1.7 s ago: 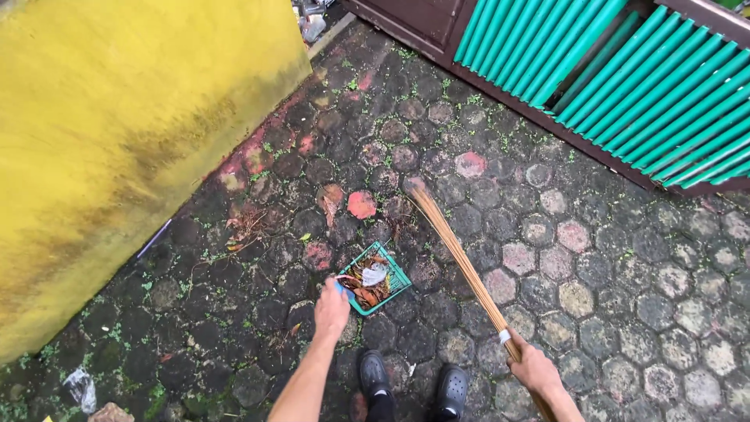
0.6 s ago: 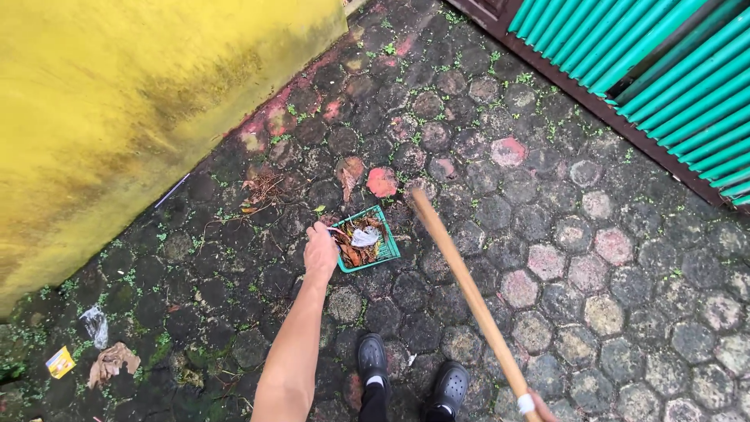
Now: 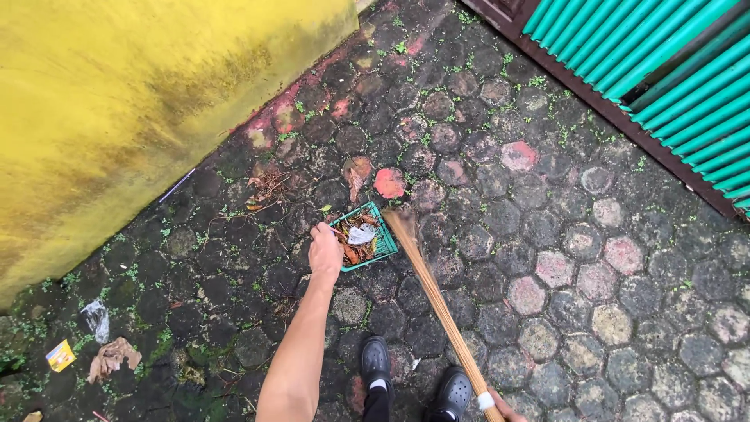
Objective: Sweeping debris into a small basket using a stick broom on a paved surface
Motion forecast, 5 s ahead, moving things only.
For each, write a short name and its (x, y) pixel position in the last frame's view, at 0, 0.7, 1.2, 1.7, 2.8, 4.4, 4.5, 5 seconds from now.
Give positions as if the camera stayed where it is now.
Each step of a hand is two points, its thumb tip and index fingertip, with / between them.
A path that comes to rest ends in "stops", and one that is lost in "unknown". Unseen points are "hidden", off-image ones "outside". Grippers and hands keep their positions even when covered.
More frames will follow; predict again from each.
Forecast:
stick broom: (443, 313) (505, 257) (455, 302) (476, 300) (450, 252) hidden (484, 266) (472, 265)
green basket dustpan with blue handle: (361, 237) (355, 241) stops
left hand: (341, 247)/(327, 232) (312, 249)/(305, 243) (319, 251)/(312, 245) (319, 248)/(309, 241) (327, 245)/(320, 243) (320, 242)/(313, 242) stops
right hand: (490, 416)/(494, 379) (535, 361)/(544, 324) (514, 407)/(507, 367) (528, 409)/(528, 366) (486, 345)/(492, 313) unknown

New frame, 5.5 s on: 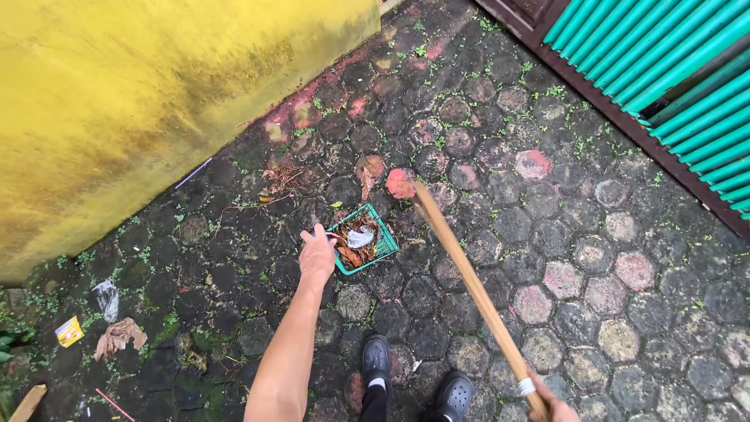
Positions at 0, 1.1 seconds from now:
stick broom: (478, 293) (494, 292)
green basket dustpan with blue handle: (360, 239) (346, 259)
left hand: (332, 239)/(322, 235) (309, 269)/(298, 262)
right hand: (536, 394)/(531, 371) (537, 418)/(541, 374)

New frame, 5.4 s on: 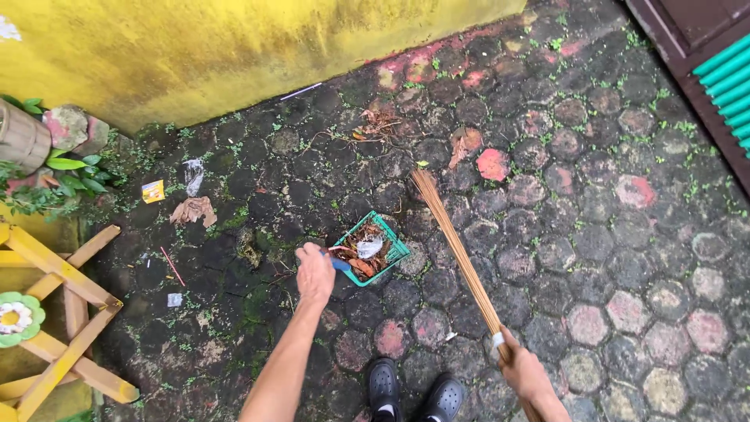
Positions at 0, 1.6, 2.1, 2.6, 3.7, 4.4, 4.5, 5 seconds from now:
stick broom: (471, 279) hidden (505, 306) (444, 311) hidden hidden hidden (496, 299)
green basket dustpan with blue handle: (369, 249) (347, 261) (347, 256) (339, 255) (320, 269) (354, 242) (365, 223) (404, 245)
left hand: (324, 255)/(317, 253) (318, 270)/(308, 262) (309, 270)/(298, 266) (304, 267)/(300, 256) (296, 282)/(285, 282) (294, 268)/(287, 270) (303, 266)/(296, 269) (361, 296)/(353, 296)

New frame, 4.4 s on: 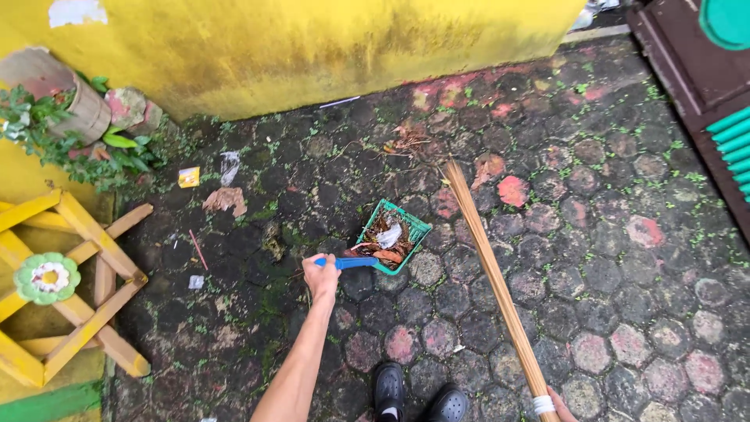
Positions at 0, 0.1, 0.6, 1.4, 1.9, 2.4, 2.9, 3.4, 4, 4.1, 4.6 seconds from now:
stick broom: hidden hidden (518, 314) (519, 329) (515, 319) (510, 308) (564, 272) (619, 264) (652, 280) (645, 273) (640, 224)
green basket dustpan with blue handle: (390, 238) (403, 221) (435, 249) (409, 270) (409, 274) (432, 226) (449, 197) (461, 199) (529, 209) (540, 203) (547, 164)
left hand: (331, 254)/(323, 255) (341, 252)/(332, 255) (387, 293)/(378, 291) (384, 270)/(377, 266) (364, 271)/(363, 268) (371, 257)/(369, 256) (390, 215)/(387, 214) (405, 215)/(401, 215) (464, 220)/(459, 219) (472, 216)/(468, 216) (491, 181)/(483, 183)

